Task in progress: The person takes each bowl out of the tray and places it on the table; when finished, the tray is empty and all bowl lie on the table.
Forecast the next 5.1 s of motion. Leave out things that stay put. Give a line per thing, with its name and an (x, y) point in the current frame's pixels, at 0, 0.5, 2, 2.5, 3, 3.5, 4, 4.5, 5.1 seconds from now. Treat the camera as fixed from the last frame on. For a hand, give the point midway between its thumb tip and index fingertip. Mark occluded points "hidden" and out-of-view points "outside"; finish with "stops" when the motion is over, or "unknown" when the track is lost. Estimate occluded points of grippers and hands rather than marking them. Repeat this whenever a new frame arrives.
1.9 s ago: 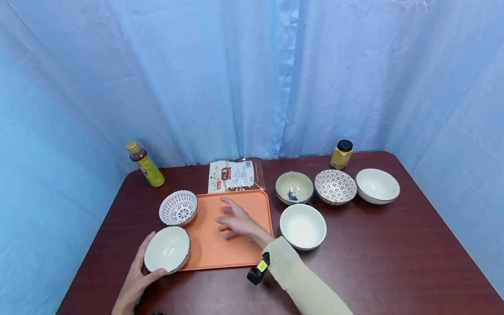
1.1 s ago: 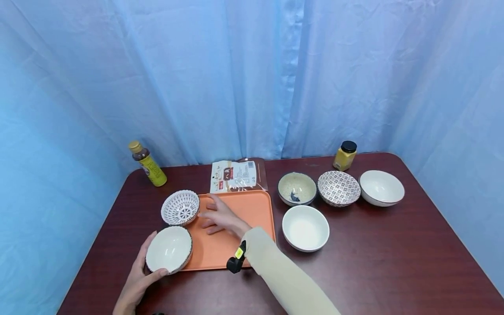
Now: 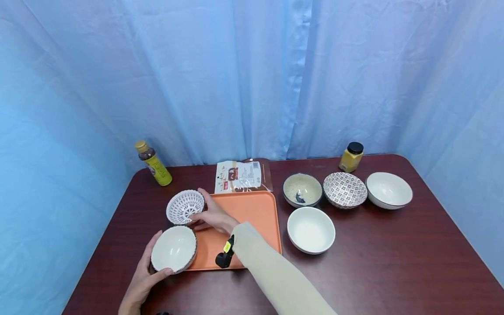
white bowl with dark dash pattern: (185, 207) (191, 207) (217, 215) (233, 216) (257, 215) (279, 213) (303, 213) (332, 215) (369, 220)
right hand: (199, 201) (206, 200) (235, 207) (251, 207) (275, 207) (298, 208) (321, 207) (351, 210) (390, 220)

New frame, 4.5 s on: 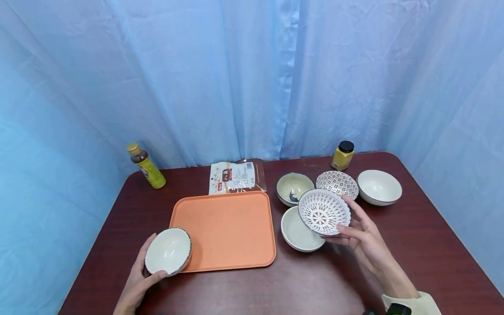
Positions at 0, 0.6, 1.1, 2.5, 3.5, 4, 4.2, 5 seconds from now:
white bowl with dark dash pattern: (324, 213) (360, 217) (362, 226) (354, 227) stops
right hand: (342, 207) (380, 216) (382, 225) (376, 225) (378, 222) (285, 236) (259, 239) (205, 234)

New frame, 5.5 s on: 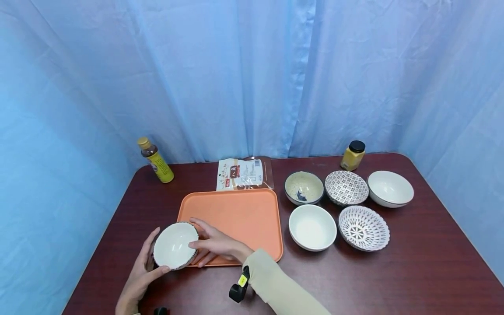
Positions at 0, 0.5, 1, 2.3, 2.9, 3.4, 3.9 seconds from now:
white bowl with dark scalloped rim: (176, 246) (185, 242) (204, 232) (290, 206) (343, 210) (377, 216) (410, 221)
left hand: (171, 242) (172, 241) (179, 240) (190, 244) stops
right hand: (194, 229) (201, 228) (222, 219) (308, 198) (364, 205) (401, 215) (435, 224)

